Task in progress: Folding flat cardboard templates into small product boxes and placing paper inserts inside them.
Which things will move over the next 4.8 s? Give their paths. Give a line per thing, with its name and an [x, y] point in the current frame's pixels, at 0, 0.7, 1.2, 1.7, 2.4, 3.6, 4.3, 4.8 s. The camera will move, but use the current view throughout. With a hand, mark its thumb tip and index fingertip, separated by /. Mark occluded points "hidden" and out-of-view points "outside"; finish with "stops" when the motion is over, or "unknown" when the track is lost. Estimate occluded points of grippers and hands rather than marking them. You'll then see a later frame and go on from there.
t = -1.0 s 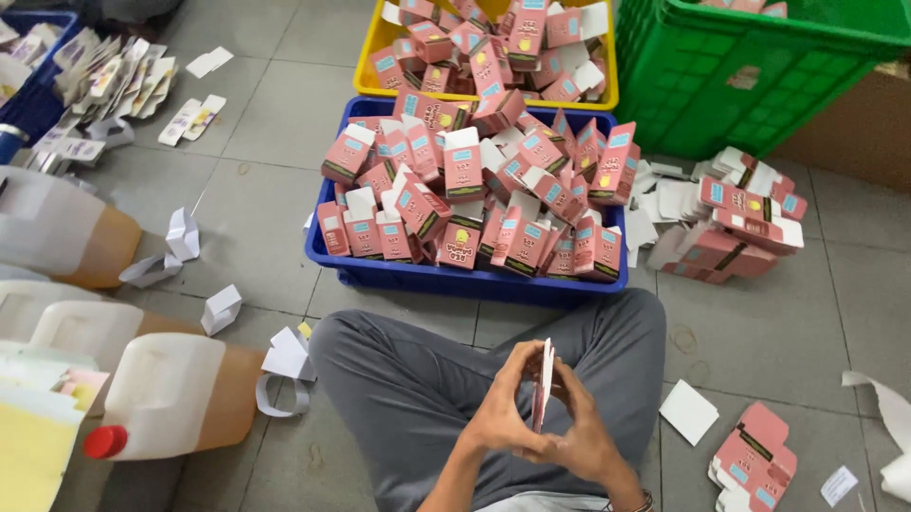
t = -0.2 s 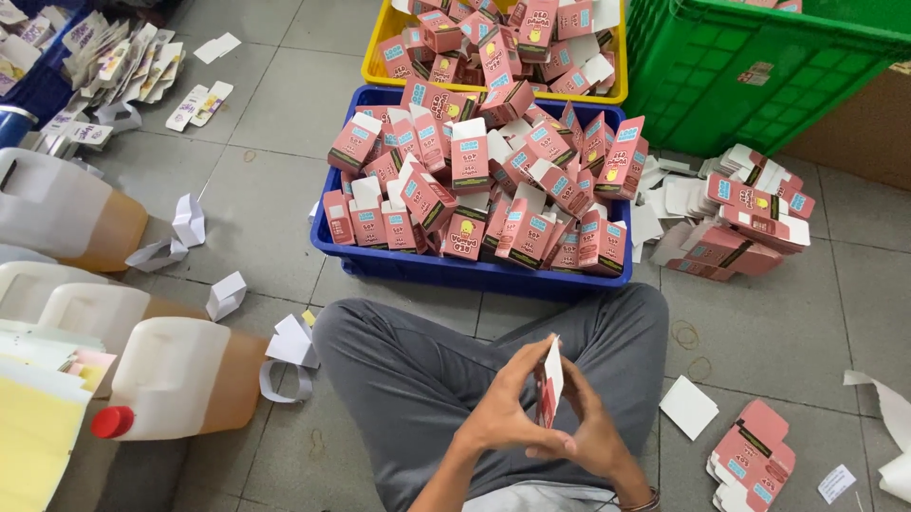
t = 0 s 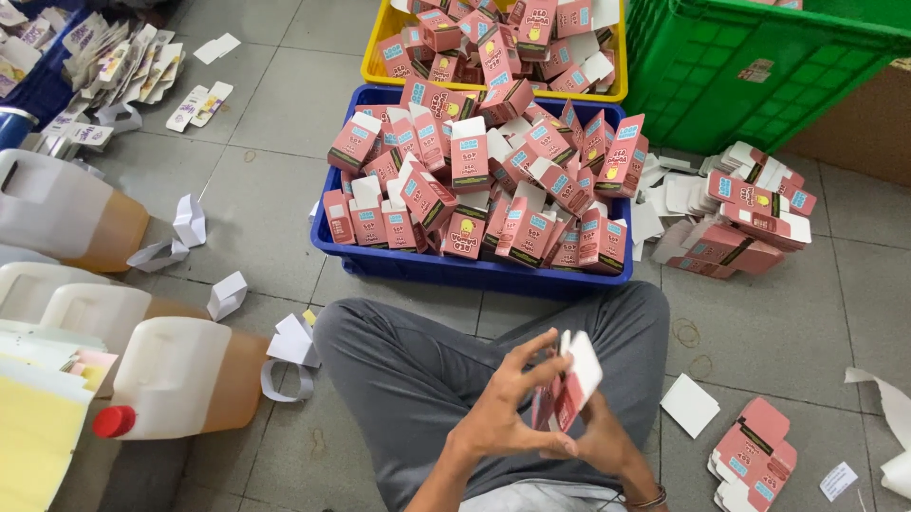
pink cardboard product box: [564, 387] [567, 404] [571, 409] [568, 422] [569, 419] [558, 437] [554, 439] [539, 380]
left hand: [572, 454]/[573, 362] [580, 453]/[569, 399] [586, 461]/[575, 402] [580, 483]/[561, 417] [578, 458]/[556, 432] [548, 427]/[552, 370] [544, 434]/[557, 357] [530, 373]/[508, 328]
right hand: [547, 457]/[565, 379] [547, 471]/[550, 407] [558, 476]/[552, 422] [561, 483]/[551, 439] [570, 470]/[558, 405] [574, 462]/[556, 404] [576, 462]/[556, 419] [535, 406]/[579, 337]

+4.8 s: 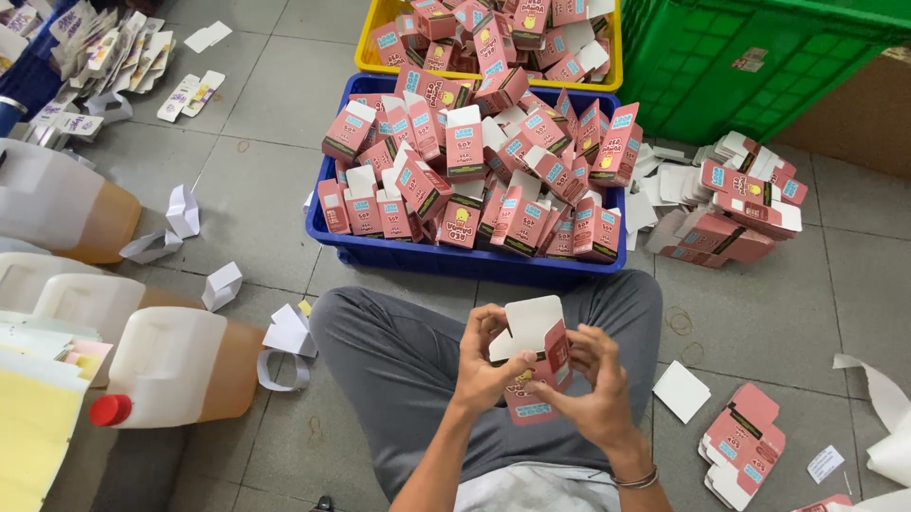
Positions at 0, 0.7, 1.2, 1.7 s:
pink cardboard product box: [537, 368] [540, 389] [542, 398] [545, 398]
left hand: [528, 361]/[507, 317] [534, 387]/[521, 343] [530, 382]/[526, 356] [537, 369]/[515, 323]
right hand: [533, 394]/[577, 326] [540, 407]/[552, 353] [541, 409]/[552, 356] [550, 400]/[586, 344]

